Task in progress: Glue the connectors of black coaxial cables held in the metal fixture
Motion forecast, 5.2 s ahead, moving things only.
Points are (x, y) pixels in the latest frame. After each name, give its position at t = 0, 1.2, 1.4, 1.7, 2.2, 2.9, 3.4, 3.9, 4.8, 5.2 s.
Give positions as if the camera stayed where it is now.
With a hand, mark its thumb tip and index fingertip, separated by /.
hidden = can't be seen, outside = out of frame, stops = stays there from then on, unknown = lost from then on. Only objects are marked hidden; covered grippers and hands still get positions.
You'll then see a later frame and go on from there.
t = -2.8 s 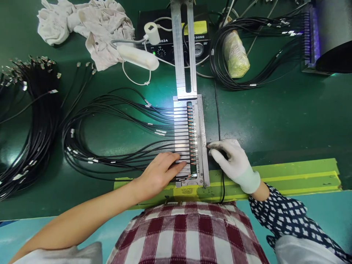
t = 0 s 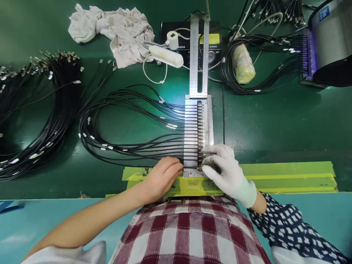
yellowish tape-wrapped syringe cover: (243, 64) (243, 64) (243, 64) (243, 64) (243, 64) (247, 62) (249, 55) (252, 57) (268, 138) (268, 143)
looped bundle of black coaxial cables: (255, 63) (255, 63) (255, 63) (255, 63) (255, 63) (310, 72) (273, 73) (313, 75) (255, 64) (255, 64)
left hand: (176, 171)/(180, 168) (176, 167)/(187, 165) (174, 171)/(187, 165) (187, 178)/(188, 176) (185, 176)/(188, 174) (259, 66)/(248, 64) (262, 48)/(261, 44) (261, 66)/(255, 53) (212, 153)/(259, 141) (242, 171)/(259, 131)
right hand: (206, 163)/(207, 166) (218, 148)/(216, 148) (218, 144)/(215, 141) (204, 121)/(205, 108) (221, 86)/(232, 79) (333, 76)/(306, 84) (258, 87)/(257, 87) outside/(322, 85) outside/(331, 100) outside/(339, 93)

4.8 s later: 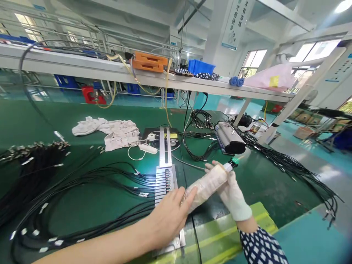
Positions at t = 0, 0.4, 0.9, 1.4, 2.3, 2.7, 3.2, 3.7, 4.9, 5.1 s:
yellowish tape-wrapped syringe cover: (206, 187) (208, 191) (203, 141) (203, 149) stops
glue dispenser syringe: (230, 165) (236, 166) (238, 166) (228, 168) (226, 167) (223, 167) (214, 139) (191, 164) (191, 170) (191, 170)
left hand: (178, 210)/(197, 188) (196, 215)/(201, 183) (206, 155)/(205, 144) (174, 182)/(175, 178) (151, 189)/(153, 189) (150, 186)/(152, 185) (159, 168)/(157, 169) (158, 171)/(156, 172) stops
right hand: (235, 172)/(216, 164) (243, 162)/(226, 159) (252, 161)/(237, 160) (237, 159)/(225, 162) (221, 166)/(220, 164) (218, 168)/(218, 165) (199, 140)/(201, 139) (178, 166)/(180, 164) (175, 172)/(175, 169) (175, 173)/(175, 169)

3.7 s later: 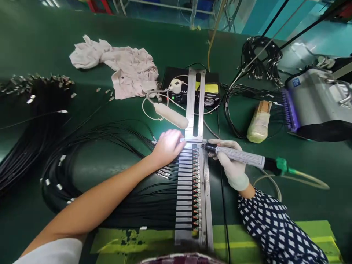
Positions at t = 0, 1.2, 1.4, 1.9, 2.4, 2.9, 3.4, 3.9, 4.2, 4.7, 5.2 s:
glue dispenser syringe: (245, 157) (246, 172) (247, 173) (247, 173) (245, 170) (248, 179) (249, 178) (249, 178) (249, 177) (250, 183) (252, 185)
right hand: (217, 151)/(221, 146) (211, 159)/(213, 156) (211, 160)/(214, 156) (211, 159)/(214, 156) (210, 157)/(213, 154) (211, 165)/(213, 161) (211, 165)/(214, 160) (212, 164)/(214, 160) (212, 164)/(215, 159) (212, 169)/(214, 164) (213, 171)/(215, 166)

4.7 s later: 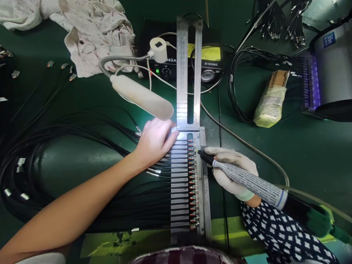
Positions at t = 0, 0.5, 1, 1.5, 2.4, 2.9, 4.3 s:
glue dispenser syringe: (262, 188) (264, 191) (264, 189) (273, 195) (266, 200) (265, 196) (268, 208)
right hand: (210, 166)/(214, 161) (212, 169)/(215, 163) (211, 167)/(215, 162) (214, 170)/(220, 162) (213, 176)/(216, 170) (212, 173)/(215, 167) (214, 182)/(217, 176)

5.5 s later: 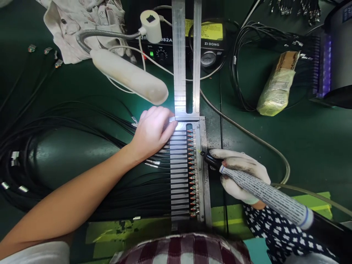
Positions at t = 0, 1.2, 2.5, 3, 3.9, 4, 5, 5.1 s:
glue dispenser syringe: (281, 203) (273, 206) (275, 213) (277, 215) (276, 223) (275, 222) stops
right hand: (217, 174)/(221, 166) (215, 178)/(217, 172) (217, 183)/(218, 178) (218, 184)/(220, 179) (217, 191)/(218, 185) (215, 189)/(218, 184) stops

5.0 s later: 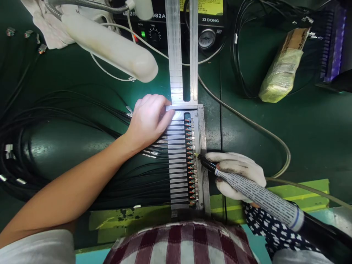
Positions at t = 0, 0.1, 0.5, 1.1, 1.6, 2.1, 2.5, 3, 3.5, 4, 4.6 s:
glue dispenser syringe: (274, 205) (274, 205) (277, 219) (277, 219) (278, 218) (276, 214) (277, 227) (278, 226) (280, 227) (283, 231) (279, 235)
right hand: (214, 176)/(215, 170) (214, 176)/(216, 170) (217, 187)/(218, 179) (217, 188)/(216, 181) (217, 188)/(218, 181) (215, 184)/(217, 177) (218, 194)/(218, 186) (217, 193)/(217, 185) (217, 194)/(217, 186) (221, 198)/(221, 188) (218, 201)/(218, 191)

